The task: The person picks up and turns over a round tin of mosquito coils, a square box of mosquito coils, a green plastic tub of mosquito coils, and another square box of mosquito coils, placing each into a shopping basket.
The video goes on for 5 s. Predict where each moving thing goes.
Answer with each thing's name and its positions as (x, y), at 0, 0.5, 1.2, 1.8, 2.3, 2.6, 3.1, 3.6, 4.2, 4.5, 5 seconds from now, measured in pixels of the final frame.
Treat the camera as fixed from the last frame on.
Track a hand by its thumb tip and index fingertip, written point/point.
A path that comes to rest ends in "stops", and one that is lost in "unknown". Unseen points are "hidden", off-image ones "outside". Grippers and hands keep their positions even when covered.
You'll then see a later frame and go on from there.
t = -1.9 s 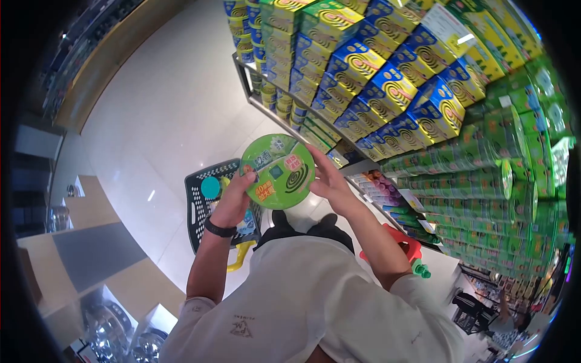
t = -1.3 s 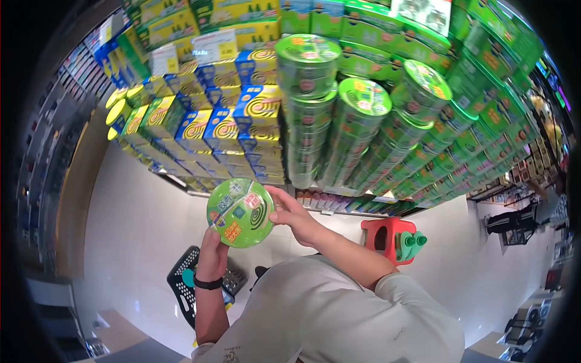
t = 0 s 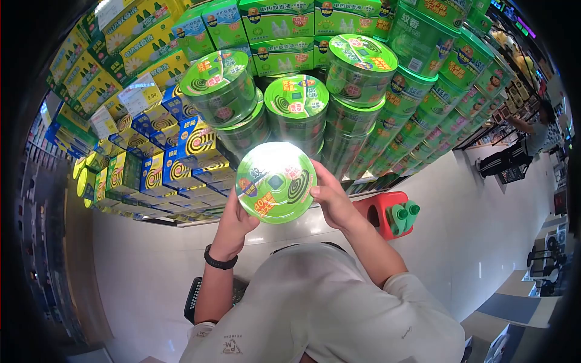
round green plastic tub of mosquito coils: (276, 182) (271, 185) (266, 185) (263, 192) (274, 195) (279, 189) (282, 186) (278, 180) (295, 109) (300, 83) (289, 73)
left hand: (261, 218)/(249, 178) (255, 222)/(245, 180) (249, 222)/(240, 183) (241, 214)/(240, 192) (269, 227)/(257, 198) (266, 217)/(259, 197) (263, 208)/(266, 199) (274, 220)/(232, 178) (278, 161)/(248, 111) (282, 122)/(258, 87) (283, 118)/(261, 93)
right hand: (311, 189)/(300, 160) (304, 189)/(293, 161) (299, 189)/(289, 163) (294, 185)/(285, 177) (311, 180)/(298, 193) (316, 178)/(316, 193) (315, 170)/(318, 189) (327, 181)/(286, 176) (336, 140)/(318, 102) (330, 100)/(331, 75) (308, 121)/(329, 88)

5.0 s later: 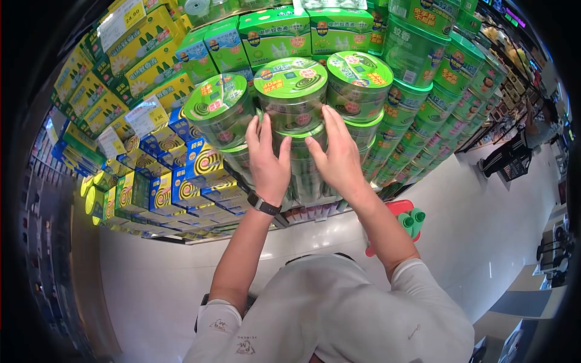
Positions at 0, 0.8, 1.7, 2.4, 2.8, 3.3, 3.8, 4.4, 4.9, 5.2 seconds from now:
dark shopping basket with yellow handle: (218, 310) (218, 310) (218, 310) (218, 310) (222, 337) (232, 351) (241, 358) (247, 346) stops
round tin with gold lid: hidden hidden (237, 352) (237, 352) (237, 352) (237, 352) (237, 352) (264, 355) (256, 357) (245, 358)
left hand: (287, 139)/(266, 115) (304, 159)/(286, 123) (271, 308)/(263, 305) (254, 359)/(245, 358) outside (270, 362)/outside (272, 357)/(278, 360) (267, 355)/(270, 358) (261, 358)/(264, 356) (253, 361)/(256, 359)
right hand: (311, 140)/(329, 107) (306, 148)/(328, 106) (342, 258)/(340, 249) (320, 280)/(323, 280) (329, 290)/(331, 291) (329, 285)/(331, 284) (318, 276)/(321, 274) (264, 327)/(264, 322) (265, 353)/(260, 341) (253, 354)/(248, 345)

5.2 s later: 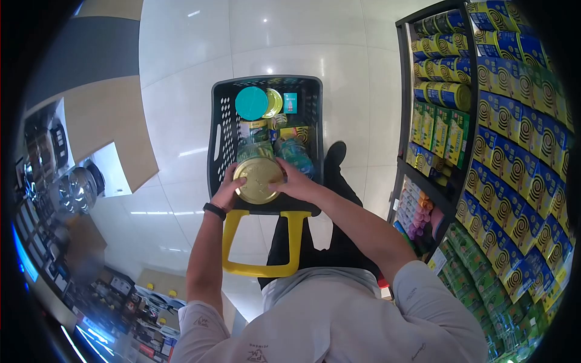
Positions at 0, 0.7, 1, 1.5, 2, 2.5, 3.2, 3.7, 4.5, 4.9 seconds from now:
round tin with gold lid: (258, 181) (275, 105) (278, 125) (277, 125) (277, 124) (275, 126) (277, 133) (279, 137) stops
square green box of mosquito coils: (256, 152) (256, 152) (250, 166) (256, 162) (230, 162) (233, 175) (356, 285) (439, 333) outside (503, 348)
left hand: (244, 179)/(239, 165) (236, 204)/(232, 196) (242, 171)/(237, 165) (255, 158)/(242, 144) (231, 179)/(214, 156) (221, 200)/(207, 181) (316, 244)/(324, 201) (414, 347)/(441, 304) outside outside/(507, 346)
right hand: (269, 190)/(277, 158) (284, 107)/(294, 92) (282, 131)/(299, 106) (283, 133)/(297, 104) (279, 131)/(295, 104) (279, 129)/(284, 112) (370, 293)/(386, 227) (433, 346)/(456, 307) outside/(478, 352) outside/(507, 337)

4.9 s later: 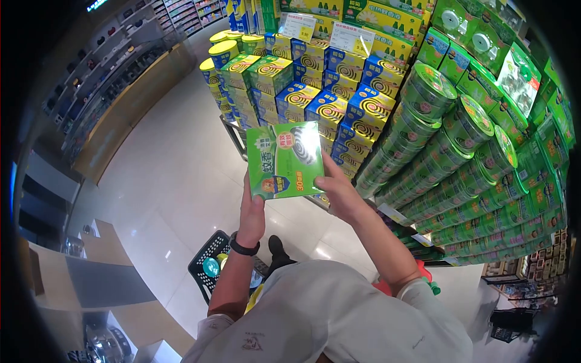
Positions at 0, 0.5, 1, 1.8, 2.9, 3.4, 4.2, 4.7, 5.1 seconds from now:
square green box of mosquito coils: (285, 161) (231, 125) (244, 101) (226, 92) (232, 92) (240, 100) (292, 136) (328, 156) (338, 161)
left hand: (256, 195)/(256, 167) (201, 115)/(220, 115) (218, 90)/(228, 91) (205, 94)/(218, 92) (211, 96)/(224, 88) (218, 99)/(235, 96) (267, 133)/(281, 122) (304, 153)/(316, 137) (319, 153)/(330, 143)
right hand: (315, 180)/(317, 147) (258, 118)/(258, 121) (261, 108)/(264, 106) (231, 100)/(246, 94) (232, 103)/(249, 98) (237, 114)/(258, 109) (294, 158)/(314, 148) (332, 183)/(346, 172) (343, 183)/(359, 176)

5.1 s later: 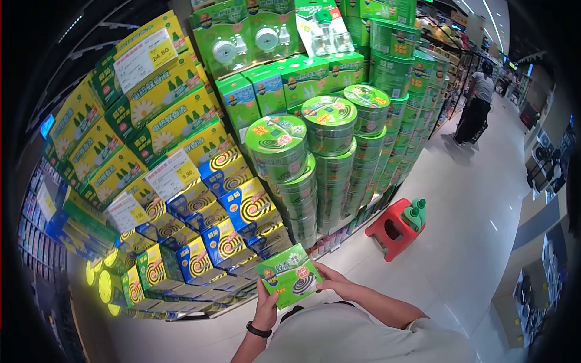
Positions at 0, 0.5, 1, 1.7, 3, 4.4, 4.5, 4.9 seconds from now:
square green box of mosquito coils: (290, 277) (281, 282) (326, 289) (338, 306) (345, 359) outside outside (354, 360)
left hand: (277, 294)/(266, 272) (281, 290)/(277, 278) (336, 291)/(338, 280) (349, 324)/(334, 320) outside outside outside outside
right hand: (315, 285)/(310, 261) (318, 280)/(310, 262) (371, 269)/(353, 253) (363, 301)/(349, 297) outside/(339, 359) outside outside outside/(364, 359)

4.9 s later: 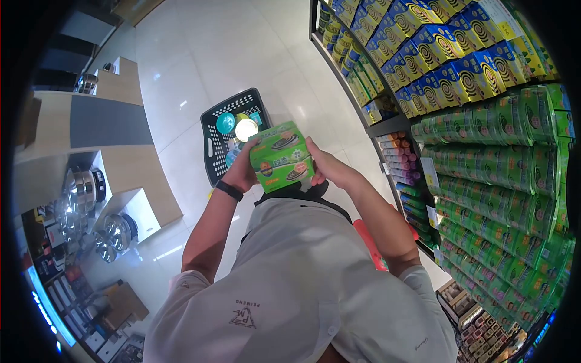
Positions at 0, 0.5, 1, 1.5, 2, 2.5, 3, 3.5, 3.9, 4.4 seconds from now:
dark shopping basket with yellow handle: (234, 134) (234, 134) (223, 126) (222, 122) (222, 117) (221, 119) (246, 147) (252, 160) (262, 188) (275, 219)
square green box of mosquito coils: (281, 158) (267, 156) (200, 150) (231, 156) (246, 166) (244, 160) (239, 159) stops
left hand: (257, 138)/(271, 143) (235, 139)/(251, 143) (189, 141)/(172, 135) (218, 146)/(206, 137) (232, 158)/(230, 149) (232, 157)/(231, 154) (245, 196)/(235, 192) (244, 190)/(239, 189) (266, 219)/(259, 217) (284, 242)/(276, 239)
right hand: (308, 139)/(299, 162) (282, 134)/(278, 155) (248, 164)/(257, 164) (239, 175)/(246, 176) (239, 174)/(243, 172) (239, 174)/(243, 175) (259, 192)/(263, 186) (356, 293)/(355, 295) (325, 304)/(322, 301) (331, 328)/(328, 325)

